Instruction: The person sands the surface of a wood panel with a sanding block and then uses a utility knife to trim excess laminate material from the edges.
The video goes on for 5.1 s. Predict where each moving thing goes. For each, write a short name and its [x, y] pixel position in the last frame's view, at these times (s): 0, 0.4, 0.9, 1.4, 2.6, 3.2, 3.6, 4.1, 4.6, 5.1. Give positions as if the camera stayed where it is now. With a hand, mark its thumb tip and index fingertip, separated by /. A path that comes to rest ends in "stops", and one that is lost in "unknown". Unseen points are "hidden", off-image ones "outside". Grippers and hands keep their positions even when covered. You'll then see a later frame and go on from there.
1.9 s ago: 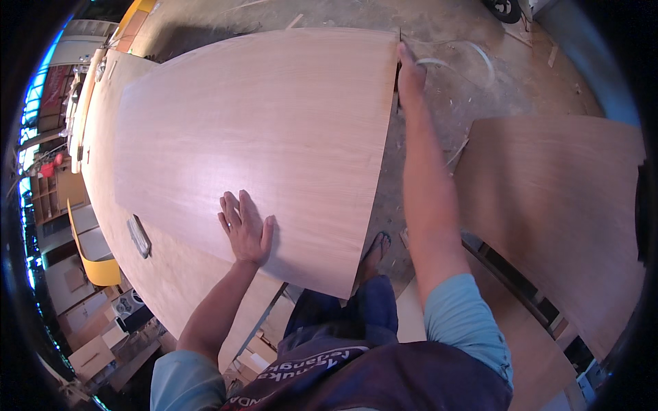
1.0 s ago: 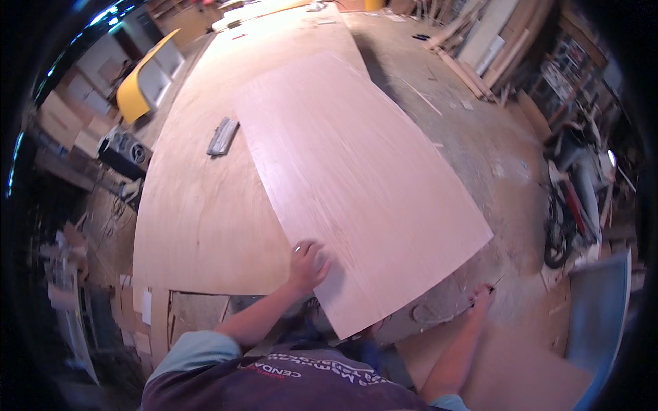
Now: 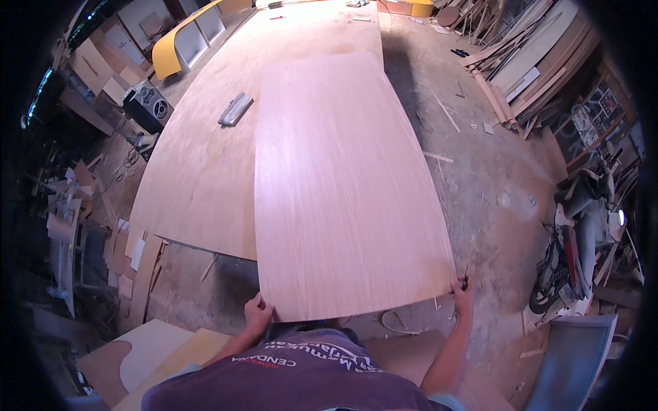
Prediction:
light wood-grain laminated panel: [339, 170] [347, 161] [341, 150] [323, 136] stops
flat dark metal blade: [464, 282] [444, 293] [411, 256] [393, 281] [389, 270] [390, 248] [392, 246] [398, 221] [403, 185] [406, 150]
left hand: [271, 305]/[269, 299] [244, 256]/[241, 256] [317, 190]/[300, 165] [358, 201]/[344, 178] [353, 200]/[340, 178] unknown
right hand: [452, 282]/[458, 278] [431, 290]/[440, 284] [403, 245]/[407, 246] [396, 270]/[385, 276] [387, 272]/[389, 259] [390, 258]/[391, 247] [391, 249]/[392, 240] [398, 222]/[396, 216] [402, 183]/[401, 180] [406, 147]/[405, 146]

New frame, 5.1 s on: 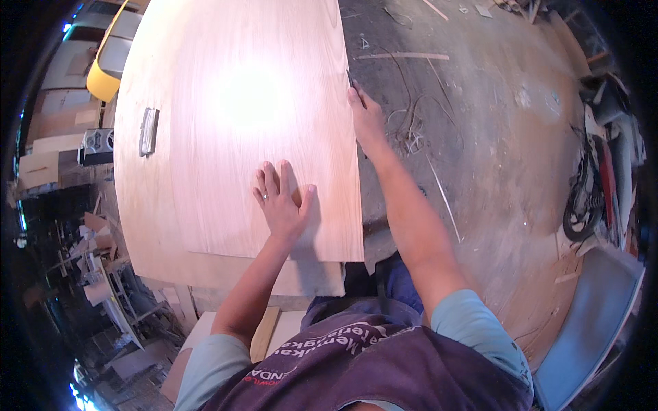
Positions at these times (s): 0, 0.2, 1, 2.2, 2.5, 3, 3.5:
flat dark metal blade: [356, 90] [352, 77] [346, 72] [343, 8] [347, 19] [346, 33] [341, 19]
left hand: [309, 187]/[284, 162] [316, 152]/[287, 127] [317, 117]/[289, 95] [323, 121]/[290, 98] [326, 119]/[294, 96] [314, 30]/[290, 17] [313, 18]/[290, 6]
right hand: [350, 90]/[355, 82] [347, 79]/[350, 72] [341, 69]/[346, 65] [335, 3]/[337, 7] [340, 9]/[342, 12] [339, 29]/[343, 29] [335, 12]/[341, 15]

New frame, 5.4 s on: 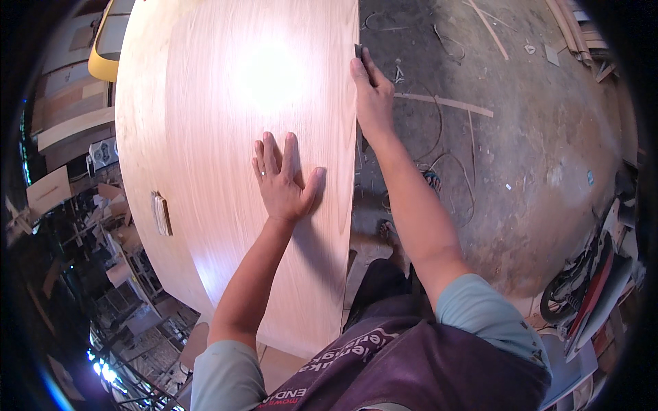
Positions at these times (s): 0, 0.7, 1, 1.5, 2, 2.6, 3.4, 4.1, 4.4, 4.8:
flat dark metal blade: [363, 64] [359, 82] [359, 62] [360, 16] outside outside [476, 9] outside stops
right hand: [352, 66]/[364, 56] [350, 88]/[362, 75] [349, 70]/[361, 59] [352, 24]/[360, 20] outside outside outside outside outside outside

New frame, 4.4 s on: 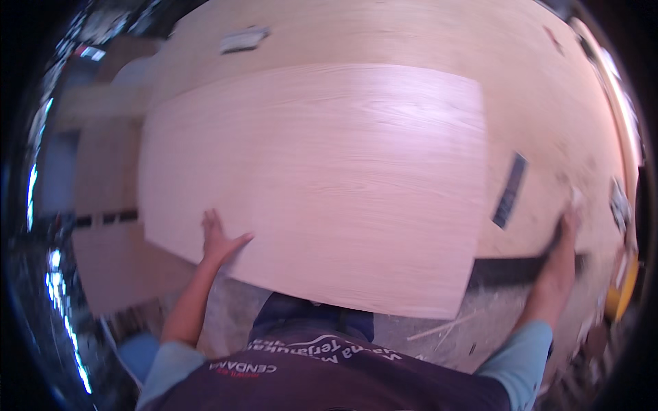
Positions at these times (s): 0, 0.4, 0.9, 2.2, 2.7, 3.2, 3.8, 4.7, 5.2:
small pale sanding block: [576, 198] [518, 191] [294, 146] [319, 149] [354, 101] [367, 89] [424, 106] [362, 177] [353, 231]
left hand: [232, 243]/[190, 215] [229, 256]/[189, 217] [167, 186]/[157, 167] unknown
right hand: [542, 202]/[552, 198] [518, 188]/[524, 183] [297, 156]/[301, 154] [308, 148]/[327, 148] [327, 111]/[346, 106] [344, 95]/[347, 94] [413, 104]/[432, 104] [375, 177]/[379, 173] [359, 237]/[362, 231]

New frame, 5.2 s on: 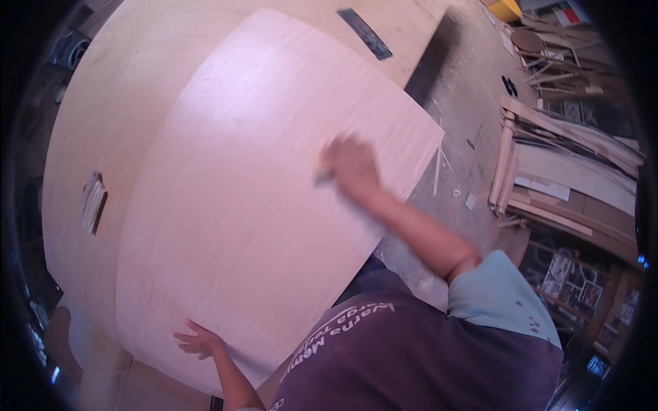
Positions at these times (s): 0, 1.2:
small pale sanding block: [331, 161] [298, 299]
left hand: [186, 321]/[173, 337] [210, 325]/[185, 331]
right hand: [339, 157]/[333, 150] [298, 294]/[292, 285]

